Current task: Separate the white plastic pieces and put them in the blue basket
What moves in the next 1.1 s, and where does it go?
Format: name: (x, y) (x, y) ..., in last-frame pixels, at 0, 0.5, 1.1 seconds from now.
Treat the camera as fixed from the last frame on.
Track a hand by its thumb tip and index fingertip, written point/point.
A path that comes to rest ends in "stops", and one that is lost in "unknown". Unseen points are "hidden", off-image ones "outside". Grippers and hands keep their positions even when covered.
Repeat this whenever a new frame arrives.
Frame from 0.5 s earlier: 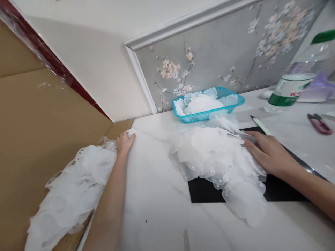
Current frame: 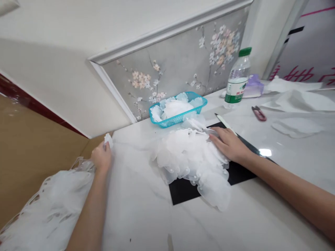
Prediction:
small white plastic piece: (108, 140) (164, 136) hidden
left hand: (107, 143)/(104, 141) (163, 138)/(168, 133) (57, 214)/(46, 219)

